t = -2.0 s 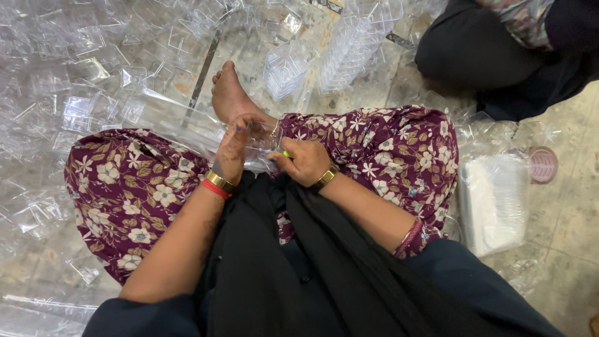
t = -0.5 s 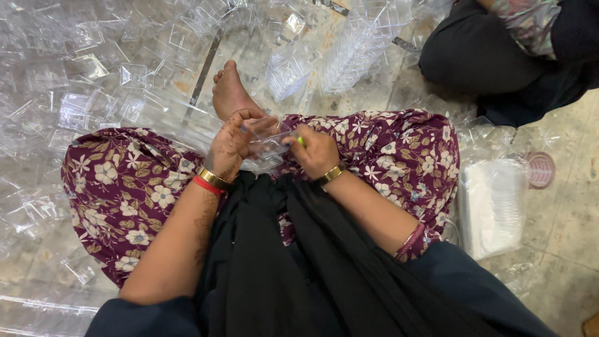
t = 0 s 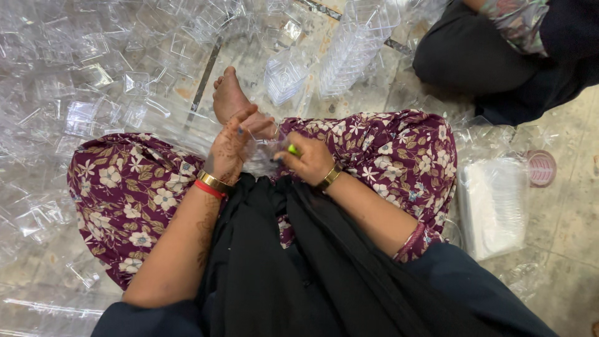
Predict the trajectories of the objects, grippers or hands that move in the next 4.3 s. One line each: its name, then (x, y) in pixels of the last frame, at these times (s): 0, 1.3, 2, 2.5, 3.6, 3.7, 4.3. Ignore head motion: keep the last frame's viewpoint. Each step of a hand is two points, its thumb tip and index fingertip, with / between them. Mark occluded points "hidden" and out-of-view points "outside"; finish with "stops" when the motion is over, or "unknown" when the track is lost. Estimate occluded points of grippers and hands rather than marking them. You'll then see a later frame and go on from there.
green utility knife: (292, 149) (295, 151) (286, 147) (279, 169) (294, 161) (293, 160) (303, 157)
small clear plastic box: (262, 147) (256, 133) (236, 114) hidden hidden hidden hidden
left hand: (242, 128)/(256, 108) (229, 116)/(248, 123) (236, 122)/(240, 119) (293, 81)/(281, 78) (185, 76)/(157, 57) (188, 66)/(151, 52) (277, 167)/(246, 122)
right hand: (278, 156)/(290, 150) (278, 154)/(280, 130) (276, 153)/(282, 142) (274, 178)/(278, 166) (286, 172)/(288, 159) (285, 169)/(286, 156) (288, 162)/(280, 143)

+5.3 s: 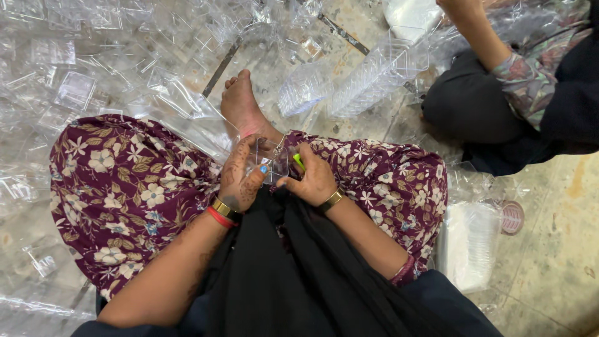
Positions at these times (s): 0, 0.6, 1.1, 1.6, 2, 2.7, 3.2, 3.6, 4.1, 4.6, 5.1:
green utility knife: (299, 161) (294, 164) (292, 179) (294, 168) (291, 171) (292, 175) (291, 174) (290, 172) (294, 169) (298, 167) (290, 168)
small clear plastic box: (269, 161) (268, 165) (266, 163) (267, 175) (266, 181) (263, 179) (262, 174) (261, 172) (266, 160) (265, 172) (267, 178)
left hand: (266, 167)/(262, 138) (265, 174)/(262, 142) (263, 164)/(259, 138) (249, 142)/(268, 153) (250, 147)/(265, 158) (252, 147)/(265, 158) (242, 141)/(258, 151) (242, 140)/(251, 146) (279, 170)/(258, 141) (249, 148)/(269, 142) (255, 149)/(278, 162)
right hand: (276, 185)/(296, 154) (273, 188)/(296, 164) (277, 182)/(291, 180) (287, 191)/(292, 167) (283, 201)/(290, 169) (280, 194)/(293, 173) (277, 186)/(293, 174) (279, 178)/(291, 174) (282, 167)/(287, 169) (281, 179)/(294, 164) (278, 201)/(284, 165)

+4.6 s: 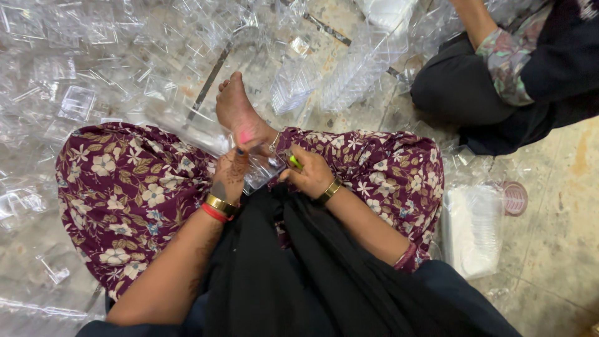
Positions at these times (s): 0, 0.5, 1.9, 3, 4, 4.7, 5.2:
green utility knife: (295, 162) (286, 163) (285, 165) (288, 174) (300, 171) (294, 154) (289, 159)
small clear plastic box: (263, 168) (265, 174) (263, 177) (263, 173) (278, 47) (257, 107) (230, 112)
left hand: (244, 146)/(264, 140) (251, 146)/(275, 158) (251, 148)/(273, 159) (249, 146)/(271, 156) (265, 46)/(262, 42) (248, 132)/(232, 64) (186, 117)/(213, 78)
right hand: (279, 174)/(291, 160) (276, 195)/(281, 162) (272, 196)/(286, 163) (273, 189)/(290, 173) (279, 153)/(286, 157) (277, 157)/(282, 159) (274, 163)/(277, 163)

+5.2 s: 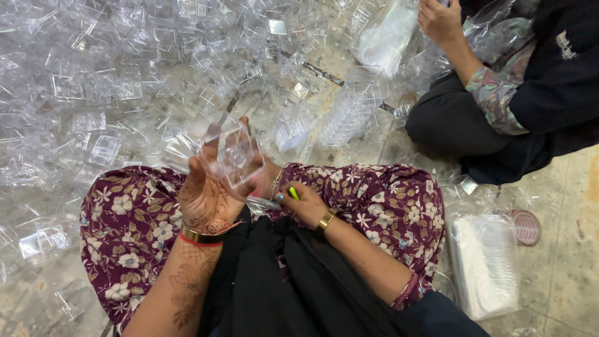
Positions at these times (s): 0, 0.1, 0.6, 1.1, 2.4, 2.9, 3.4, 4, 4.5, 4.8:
green utility knife: (294, 193) (292, 193) (289, 193) (284, 202) (307, 184) (299, 187) (286, 204) (284, 190) stops
small clear plastic box: (234, 154) (239, 141) hidden hidden hidden hidden hidden hidden hidden hidden
small clear plastic box: hidden hidden hidden hidden (231, 162) (266, 191) (259, 196) (256, 194) (257, 204) (258, 204)
left hand: (194, 161)/(220, 126) (203, 156)/(221, 122) (302, 134)/(286, 85) (196, 123)/(172, 96) (244, 172)/(219, 138) (258, 179)/(260, 159) (245, 167)/(262, 175) (239, 162)/(263, 180) (242, 166)/(270, 190) (244, 167)/(270, 192)
right hand: (279, 197)/(283, 197) (278, 198)/(281, 198) (276, 198)/(281, 197) (277, 211)/(284, 202) (294, 184)/(295, 182) (292, 187)/(290, 179) (271, 206)/(273, 197) (279, 194)/(280, 192) (269, 225)/(286, 195) (268, 224)/(288, 197)

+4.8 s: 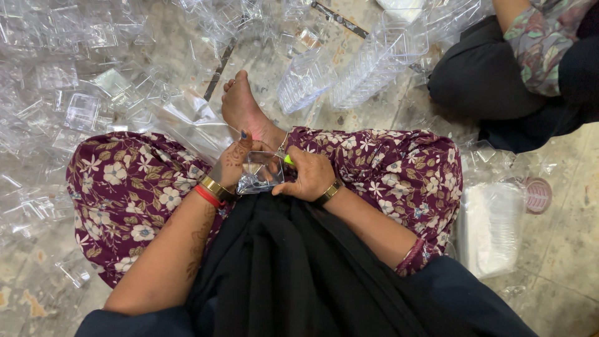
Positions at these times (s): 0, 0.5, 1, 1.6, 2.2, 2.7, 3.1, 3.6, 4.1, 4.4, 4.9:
green utility knife: (288, 160) (289, 167) (290, 170) (290, 166) (288, 168) (288, 161) (282, 164) (284, 178) (283, 176) (288, 166) (286, 169)
left hand: (244, 131)/(273, 158) (241, 128)/(271, 153) (240, 127)/(269, 153) (242, 128)/(268, 152) (249, 129)/(262, 139) (229, 132)/(264, 147) (239, 140)/(269, 162) (243, 137)/(266, 156) (227, 121)/(263, 140) (221, 120)/(254, 135) (242, 135)/(249, 131)
right hand: (273, 193)/(293, 163) (273, 188)/(293, 168) (272, 183)/(295, 171) (272, 185)/(296, 168) (272, 172)/(287, 168) (273, 183)/(285, 165) (271, 198)/(286, 165) (270, 191)/(290, 179) (269, 187)/(271, 158) (271, 175)/(276, 142) (270, 179)/(273, 148)

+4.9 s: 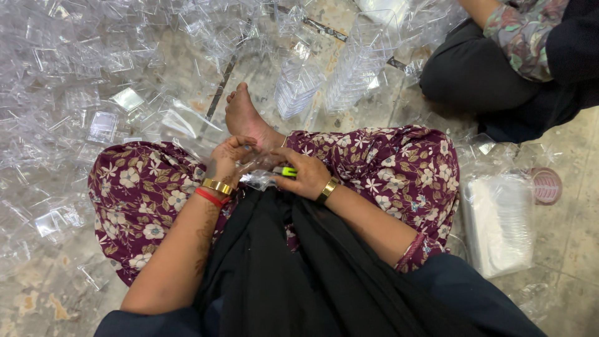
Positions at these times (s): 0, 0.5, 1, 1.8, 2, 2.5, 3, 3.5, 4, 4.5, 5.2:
green utility knife: (288, 171) (296, 167) (296, 163) (308, 150) (300, 156) (297, 163) (281, 184) (286, 185) (302, 149) (286, 159) (285, 161)
small clear plastic box: (258, 168) (261, 155) (265, 151) (263, 151) (261, 153) (264, 151) hidden hidden hidden hidden hidden
left hand: (245, 143)/(252, 139) (238, 131)/(259, 137) (249, 139)/(256, 140) (269, 163)/(256, 126) (271, 169)/(253, 128) (273, 168)/(255, 130) (280, 105)/(256, 59) (282, 70)/(261, 12) (219, 90)/(204, 59) (236, 96)/(227, 89) (235, 97)/(223, 78)
right hand: (274, 182)/(275, 152) (288, 171)/(282, 160) (292, 163)/(285, 151) (291, 152)/(295, 139) (286, 163)/(293, 146) (285, 165)/(299, 166) (273, 191)/(286, 185) (279, 194)/(290, 184) (297, 150)/(298, 139) (297, 164)/(285, 150) (298, 166)/(283, 152)

